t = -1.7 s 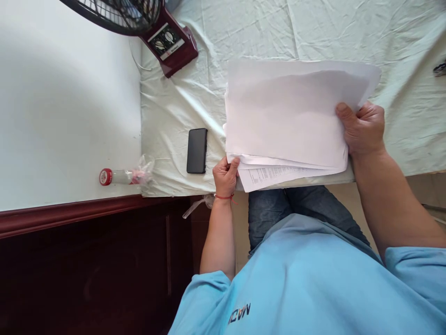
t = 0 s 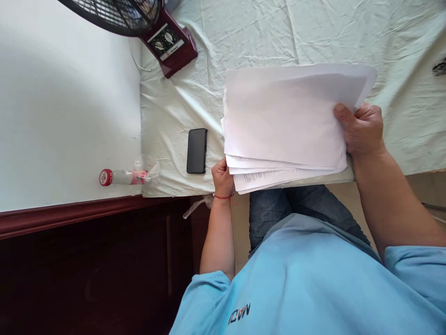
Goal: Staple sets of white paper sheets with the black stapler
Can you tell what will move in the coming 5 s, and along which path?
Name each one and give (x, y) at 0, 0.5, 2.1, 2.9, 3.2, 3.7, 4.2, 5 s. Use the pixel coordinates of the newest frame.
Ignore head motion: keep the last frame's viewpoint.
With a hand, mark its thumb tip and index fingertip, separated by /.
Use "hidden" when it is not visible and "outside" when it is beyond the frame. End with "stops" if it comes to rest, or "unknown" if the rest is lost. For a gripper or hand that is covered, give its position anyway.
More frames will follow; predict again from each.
stack of white paper sheets: (289, 123) (288, 127) (288, 127) (292, 113) (297, 132) (298, 124) (296, 137) (295, 155)
left hand: (237, 158)/(239, 165) (236, 158)/(233, 171) (231, 158)/(228, 151) (233, 152)/(228, 148) (238, 157)/(237, 153) (246, 158)/(238, 162) unknown
right hand: (334, 108)/(332, 107) (331, 113)/(329, 110) (322, 127)/(328, 118) (320, 116)/(325, 108) (322, 124)/(329, 112) (321, 128)/(333, 114) (320, 125)/(325, 115) (321, 136)/(324, 141)

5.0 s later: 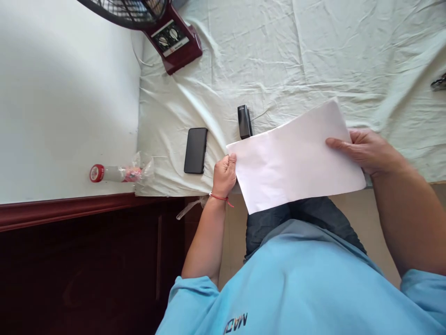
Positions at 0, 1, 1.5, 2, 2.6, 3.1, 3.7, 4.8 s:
stack of white paper sheets: (296, 160) (309, 158) (312, 158) (316, 168) (293, 145) (290, 148) (290, 141) (298, 127)
black stapler: (245, 122) (245, 122) (245, 120) (243, 112) stops
left hand: (239, 152)/(232, 170) (240, 143)/(242, 148) (230, 150)/(241, 133) (235, 153)/(229, 139) (240, 157)/(237, 167) (238, 158)/(234, 171) (238, 160)/(230, 175) (248, 170)/(242, 172)
right hand: (324, 143)/(326, 148) (340, 133)/(336, 136) (343, 134)/(341, 136) (351, 140)/(348, 142) (330, 128)/(342, 140) (332, 126)/(339, 127) (344, 118)/(347, 133) (357, 109)/(360, 130)

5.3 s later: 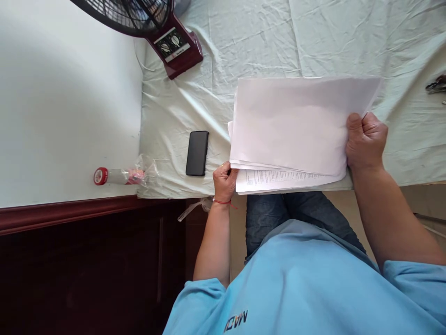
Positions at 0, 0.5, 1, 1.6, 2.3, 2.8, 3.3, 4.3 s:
stack of white paper sheets: (294, 132) (293, 135) (290, 138) (288, 141) (291, 129) (291, 131) (293, 129) (293, 139)
left hand: (239, 164)/(235, 176) (226, 160)/(235, 168) (236, 161)/(233, 173) (237, 161)/(234, 172) (226, 156)/(227, 154) (232, 151)/(229, 142) (229, 154)/(222, 143) (242, 160)/(240, 161)
right hand: (350, 114)/(353, 132) (347, 116)/(345, 129) (343, 117)/(342, 131) (321, 140)/(324, 140) (326, 136)/(332, 125) (323, 128)/(330, 113) (331, 126)/(333, 112) (313, 138)/(324, 126)

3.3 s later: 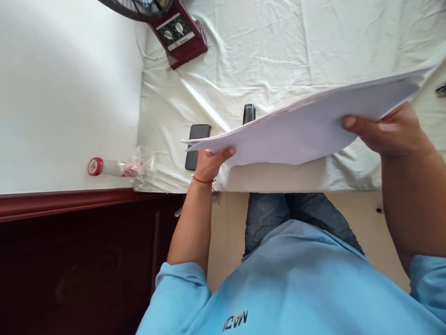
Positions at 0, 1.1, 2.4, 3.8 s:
stack of white paper sheets: (300, 127) (299, 137) (306, 160) (306, 161)
left hand: (232, 149)/(224, 139) (245, 156)/(242, 157) (244, 151)/(242, 158) (242, 140)/(238, 130)
right hand: (341, 124)/(342, 110) (319, 136)/(331, 125) (334, 135)/(333, 139) (347, 138)/(365, 149)

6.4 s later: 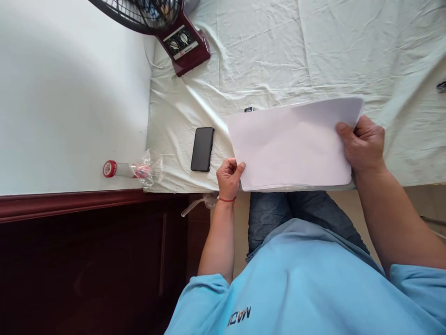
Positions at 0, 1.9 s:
stack of white paper sheets: (293, 146) (303, 127)
left hand: (244, 162)/(238, 169) (251, 166)/(250, 164)
right hand: (333, 126)/(339, 132) (347, 117)/(350, 120)

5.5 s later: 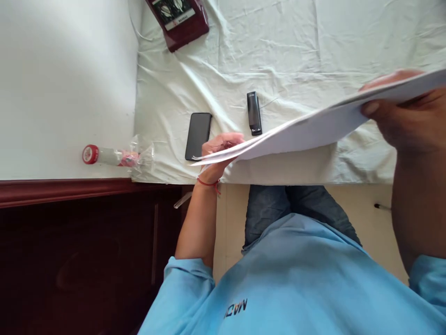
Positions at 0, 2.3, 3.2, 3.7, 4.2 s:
stack of white paper sheets: hidden (306, 119) (318, 156) (320, 157) (317, 154)

